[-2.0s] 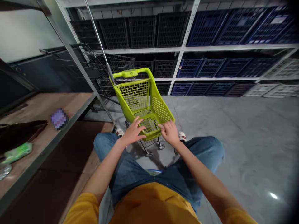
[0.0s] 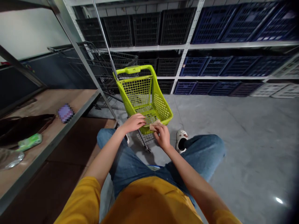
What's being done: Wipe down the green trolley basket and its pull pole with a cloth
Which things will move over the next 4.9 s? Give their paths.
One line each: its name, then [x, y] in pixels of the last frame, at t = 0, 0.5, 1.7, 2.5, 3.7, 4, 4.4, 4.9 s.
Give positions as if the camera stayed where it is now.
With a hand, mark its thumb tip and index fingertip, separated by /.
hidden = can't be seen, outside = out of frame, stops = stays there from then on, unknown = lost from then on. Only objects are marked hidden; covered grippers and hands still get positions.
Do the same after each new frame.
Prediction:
small beige cloth: [154, 126] hidden hidden hidden hidden [156, 128] [150, 128] [167, 122]
left hand: [146, 125]/[146, 126] [145, 124]/[144, 127] [153, 126]/[153, 129] [152, 125]/[151, 128] [142, 123]/[138, 127] [145, 124]/[143, 127] stops
right hand: [154, 132]/[153, 128] [149, 137]/[146, 135] unknown

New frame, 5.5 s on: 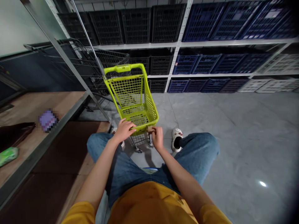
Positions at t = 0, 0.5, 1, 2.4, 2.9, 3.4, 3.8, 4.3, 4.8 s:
small beige cloth: [150, 129] [152, 132] [148, 135] [159, 126] [152, 129] [150, 127] [162, 117] [155, 108] [153, 111]
right hand: [153, 131]/[151, 128] [154, 131]/[155, 132] [147, 135]/[148, 133] [159, 127]/[159, 126] [153, 131]/[153, 129] [150, 130]/[150, 128] [164, 120]/[164, 116] [158, 110]/[155, 108] [156, 113]/[152, 112]

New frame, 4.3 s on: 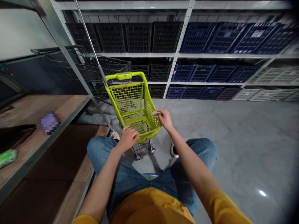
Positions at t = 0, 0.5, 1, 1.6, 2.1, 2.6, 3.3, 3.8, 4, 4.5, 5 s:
green shopping trolley: [133, 108] [133, 107] [142, 107] [153, 107] [154, 106] [150, 105] [150, 103] [150, 103] [150, 104] [146, 107] [145, 108]
small beige cloth: [156, 113] [154, 116] [153, 121] [143, 142] [145, 141] [143, 140] [147, 135] [149, 134] [146, 127] [154, 116] [148, 120]
left hand: [139, 137]/[138, 136] [138, 136]/[136, 137] [135, 135]/[135, 134] [142, 135]/[143, 134] [142, 135]/[143, 133] [142, 135]/[143, 133] [142, 134]/[142, 133] [142, 135]/[141, 134] [142, 134]/[140, 134] [138, 137]/[137, 137] [134, 135]/[130, 139]
right hand: [159, 115]/[156, 113] [157, 118]/[153, 117] [156, 123]/[152, 122] [145, 144]/[143, 142] [147, 143]/[146, 142] [146, 142]/[145, 141] [148, 139]/[147, 136] [150, 135]/[150, 133] [149, 131]/[147, 128] [156, 119]/[152, 116] [150, 122]/[147, 119]

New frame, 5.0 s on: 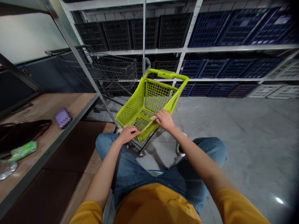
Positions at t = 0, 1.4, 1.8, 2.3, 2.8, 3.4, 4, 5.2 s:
green shopping trolley: [151, 105] [163, 106] [165, 105] [166, 107] [166, 107] [166, 106] stops
small beige cloth: [154, 118] [175, 113] [166, 116] [195, 103] [186, 112] [188, 112] [192, 109] [147, 137]
left hand: [140, 132]/[136, 135] [140, 129]/[140, 130] [148, 126]/[149, 124] [149, 128]/[151, 126] stops
right hand: [155, 119]/[153, 117] [176, 113]/[173, 110] [168, 118]/[163, 114] [196, 106]/[193, 101] [184, 114]/[185, 107] [187, 116]/[189, 111] [189, 114]/[192, 108] [150, 138]/[148, 134]

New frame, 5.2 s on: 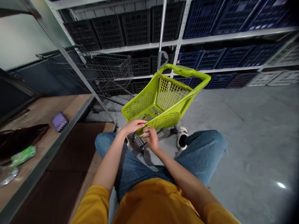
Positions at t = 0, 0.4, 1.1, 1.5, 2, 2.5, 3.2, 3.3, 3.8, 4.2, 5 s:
small beige cloth: [145, 134] [148, 134] [144, 138] [145, 141] [147, 133] [155, 123] [159, 125] [160, 120] [157, 133] [162, 116] [160, 118]
left hand: [146, 126]/[148, 123] [146, 126]/[148, 123] [145, 125]/[148, 122] [145, 125]/[148, 122] [144, 125]/[148, 123] [145, 125]/[148, 123] [147, 124]/[150, 119] [149, 123]/[151, 120] [155, 118]/[156, 117] [152, 117]/[153, 117] [147, 118]/[148, 117]
right hand: [148, 134]/[146, 131] [152, 135]/[150, 131] [147, 140]/[142, 135] [147, 141]/[143, 138] [151, 135]/[147, 131] [158, 127]/[154, 122] [161, 127]/[159, 123] [162, 124]/[160, 119] [161, 134]/[157, 132] [164, 121]/[161, 115] [162, 123]/[160, 118]

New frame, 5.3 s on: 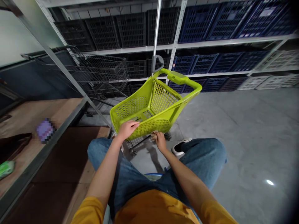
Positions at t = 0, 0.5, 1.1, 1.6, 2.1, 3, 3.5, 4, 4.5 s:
small beige cloth: [154, 136] [157, 120] [168, 113] [164, 125] [171, 111] [169, 116] [166, 126] [151, 132] [155, 134]
left hand: [139, 124]/[140, 124] [137, 123]/[138, 123] [158, 112]/[160, 109] [162, 108]/[164, 107] [163, 108]/[165, 107] [165, 111]/[168, 109] [161, 117]/[168, 107] [158, 117]/[165, 106] [158, 117]/[164, 106]
right hand: [158, 138]/[154, 135] [160, 125]/[157, 120] [170, 118]/[168, 112] [165, 128]/[162, 122] [172, 112]/[170, 108] [171, 118]/[172, 114] [168, 126]/[168, 123] [152, 135]/[151, 134] [156, 136]/[156, 133]

